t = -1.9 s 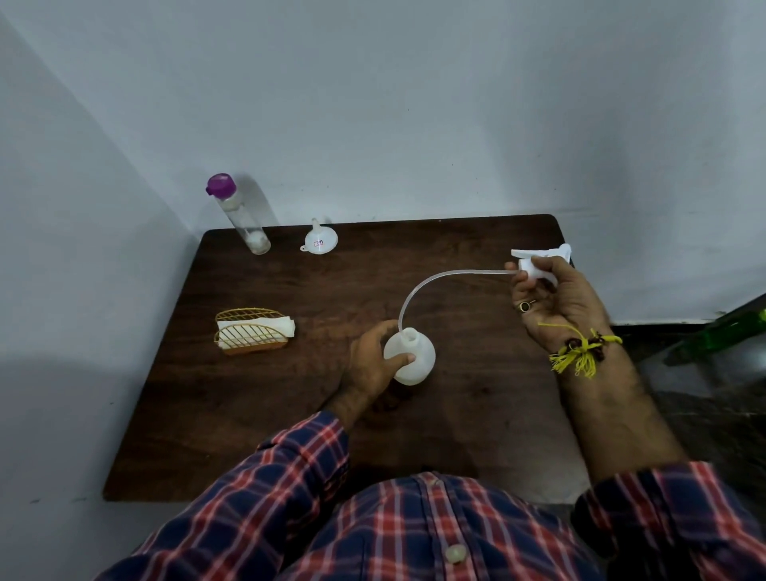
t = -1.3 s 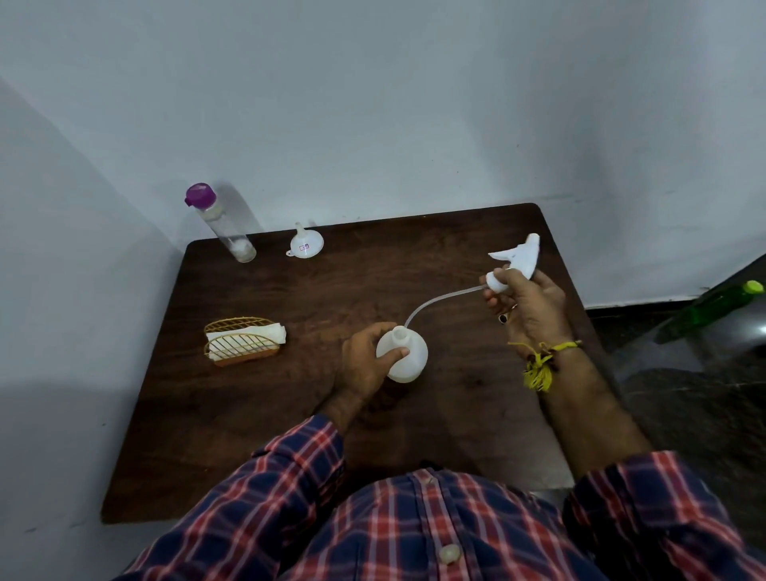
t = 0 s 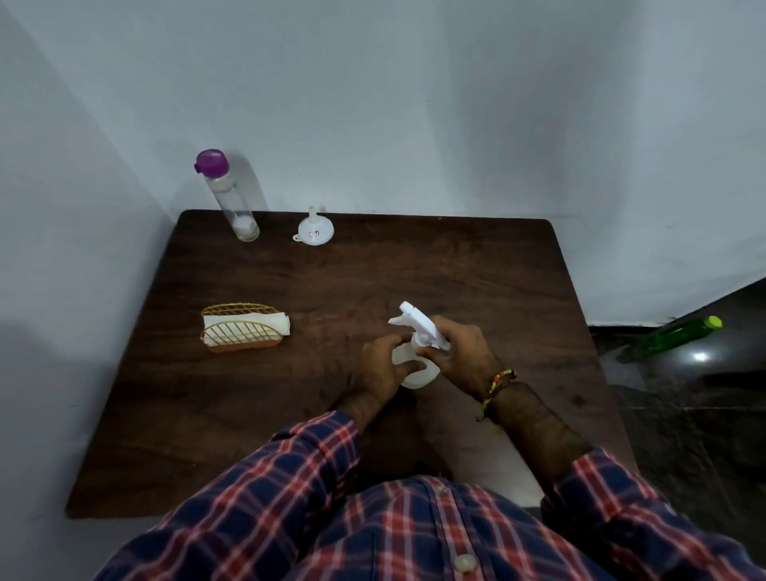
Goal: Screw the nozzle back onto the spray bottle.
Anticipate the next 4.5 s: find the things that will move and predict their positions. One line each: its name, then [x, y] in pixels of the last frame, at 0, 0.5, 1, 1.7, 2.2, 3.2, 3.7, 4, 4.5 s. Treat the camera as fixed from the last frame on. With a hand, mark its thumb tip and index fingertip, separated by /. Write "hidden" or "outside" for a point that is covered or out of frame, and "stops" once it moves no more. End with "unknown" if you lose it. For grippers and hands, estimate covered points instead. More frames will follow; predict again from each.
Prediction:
left hand: [424, 361]/[413, 341] [421, 362]/[408, 343] [428, 374]/[417, 341] [423, 369]/[406, 340] [420, 361]/[414, 342] [430, 384]/[410, 336] [430, 378]/[418, 332] [429, 373]/[417, 333] [427, 368]/[413, 348]

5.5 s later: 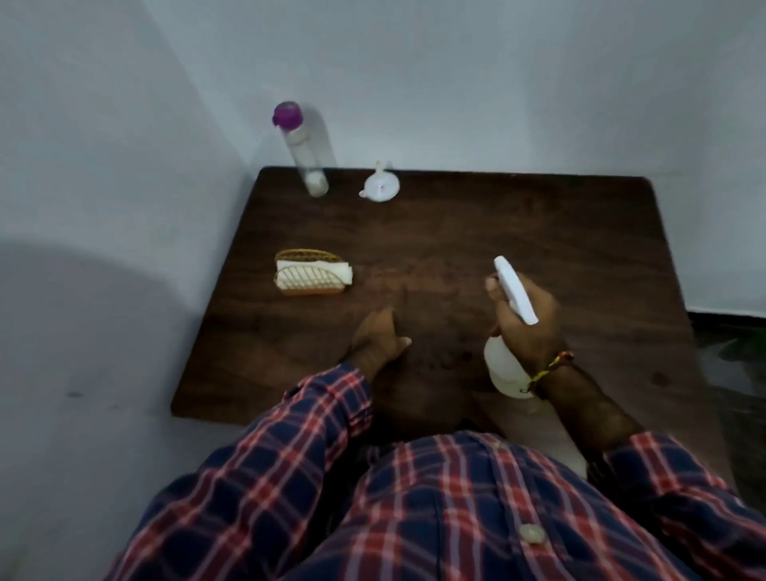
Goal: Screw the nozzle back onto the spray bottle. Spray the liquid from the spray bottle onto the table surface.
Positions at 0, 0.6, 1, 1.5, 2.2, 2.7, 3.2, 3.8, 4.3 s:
translucent white spray bottle: [507, 368] [490, 361] [489, 361] [529, 416] [533, 389] [581, 378] [647, 460] [551, 407] [597, 444]
white trigger spray nozzle with tube: [516, 290] [454, 272] [452, 283] [447, 356] [493, 305] [554, 289] [545, 368] [502, 321] [496, 364]
left hand: [409, 339]/[390, 313] [413, 382]/[364, 307] [413, 381]/[365, 307] [412, 382]/[363, 307] [425, 376]/[387, 301] [420, 351]/[399, 302] [418, 341]/[397, 301] [417, 375]/[396, 310] [418, 383]/[397, 309]
right hand: [490, 286]/[489, 294] [431, 269]/[446, 284] [429, 282]/[446, 298] [431, 362]/[436, 352] [471, 310]/[495, 324] [529, 290]/[559, 300] [532, 362]/[556, 374] [482, 322]/[499, 340] [477, 373]/[488, 361]

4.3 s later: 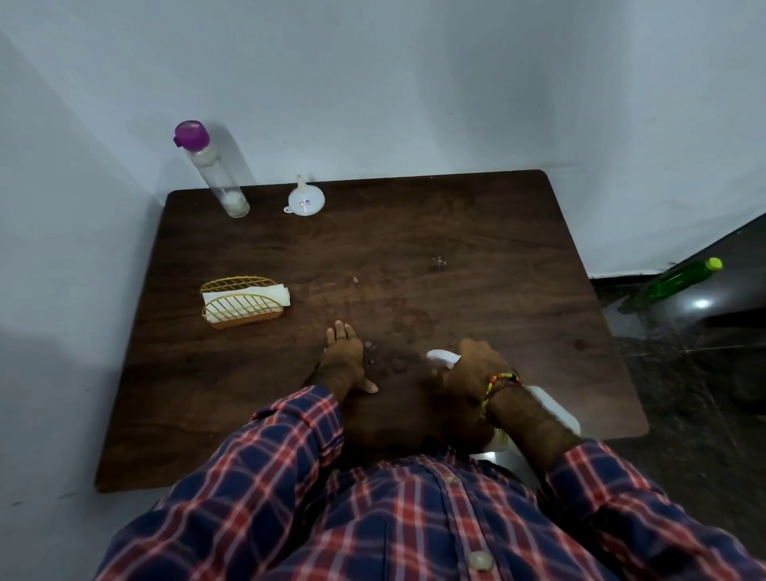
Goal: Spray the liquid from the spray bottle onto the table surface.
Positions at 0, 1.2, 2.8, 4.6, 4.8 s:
translucent white spray bottle: [541, 413] [549, 415] hidden [453, 176] [453, 176]
white trigger spray nozzle with tube: [444, 358] [563, 320] hidden [469, 129] [469, 129]
left hand: [375, 392]/[342, 322] [431, 392]/[413, 324] [402, 303]/[393, 250] [409, 306]/[396, 243] [421, 308]/[397, 258]
right hand: [429, 371]/[437, 356] [518, 324]/[542, 331] unknown

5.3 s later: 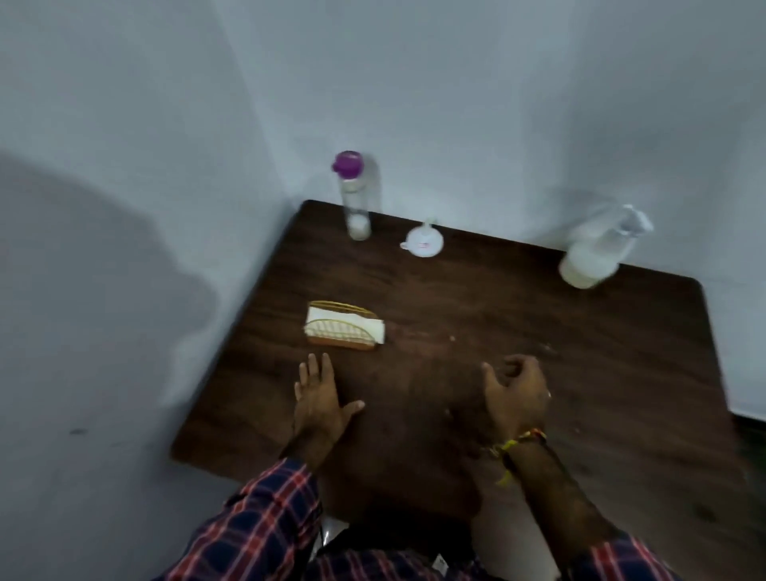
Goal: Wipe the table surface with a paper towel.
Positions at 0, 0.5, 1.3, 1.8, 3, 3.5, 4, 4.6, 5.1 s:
folded white paper towel: hidden [341, 321] [338, 323] [329, 320] [405, 313] [459, 330] [447, 323] [446, 356] [442, 380]
left hand: [365, 399]/[321, 352] [358, 415]/[303, 359] [357, 417]/[304, 362] [358, 419]/[303, 362] [353, 416]/[304, 364] [412, 415]/[367, 361] [414, 416]/[368, 363] [414, 418]/[370, 365] [381, 412]/[365, 367]
right hand: [483, 364]/[503, 362] [381, 317]/[381, 317] [374, 318]/[376, 320] [360, 316]/[361, 315] [439, 282]/[447, 273] [471, 315]/[480, 303] [451, 342]/[455, 321] [432, 387]/[444, 365] [425, 409]/[441, 385]

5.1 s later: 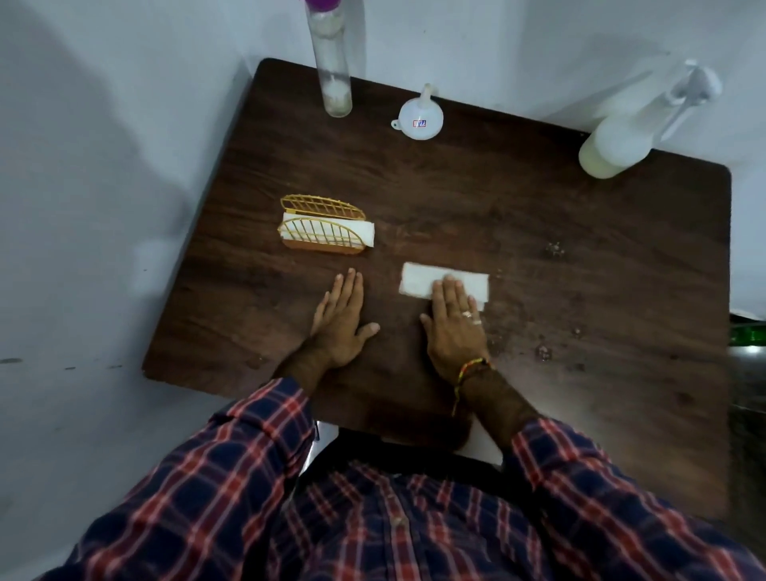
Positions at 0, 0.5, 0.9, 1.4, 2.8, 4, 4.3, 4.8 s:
folded white paper towel: [444, 285] [441, 305] [419, 351] [438, 369] [498, 273] [481, 294] [475, 312] [460, 385]
left hand: [376, 321]/[356, 272] [353, 332]/[340, 295] [349, 338]/[343, 306] [358, 356]/[352, 322] [428, 375]/[395, 287] [435, 371]/[393, 283] [438, 372]/[397, 281] [434, 340]/[433, 301]
right hand: [425, 316]/[441, 291] [414, 335]/[438, 308] [397, 396]/[416, 366] [414, 413]/[432, 379] [466, 293]/[492, 268] [456, 327]/[471, 298] [444, 349]/[462, 317] [435, 436]/[447, 403]

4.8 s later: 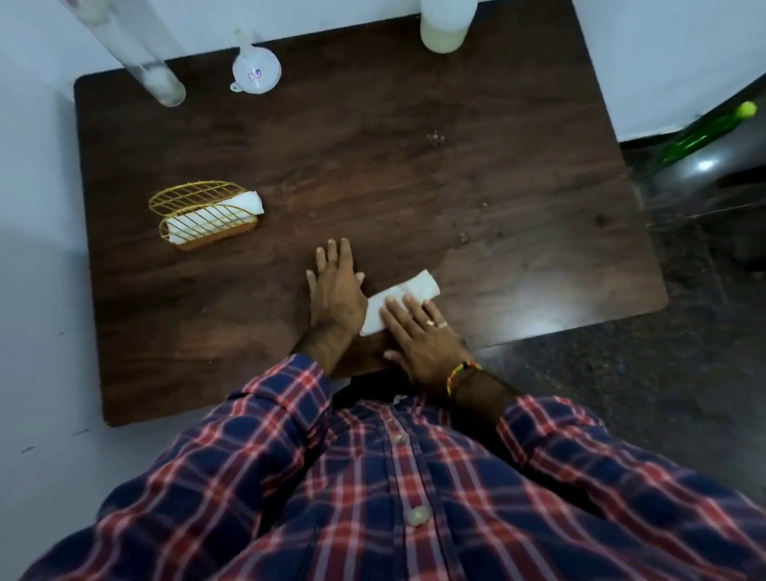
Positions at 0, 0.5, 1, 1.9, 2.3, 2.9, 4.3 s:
folded white paper towel: [400, 302] [439, 279] [462, 233] [450, 137] [469, 132] [465, 202] [380, 285]
left hand: [355, 273]/[339, 238] [357, 280]/[348, 245] [363, 256]/[349, 222] [393, 249]/[352, 202] [392, 247]/[352, 201] [393, 248]/[354, 198] [332, 308]/[329, 266]
right hand: [393, 354]/[399, 324] [421, 317]/[429, 286] [437, 271]/[451, 237] [423, 162]/[440, 137] [441, 165]/[459, 136] [439, 245]/[448, 214] [356, 334]/[367, 305]

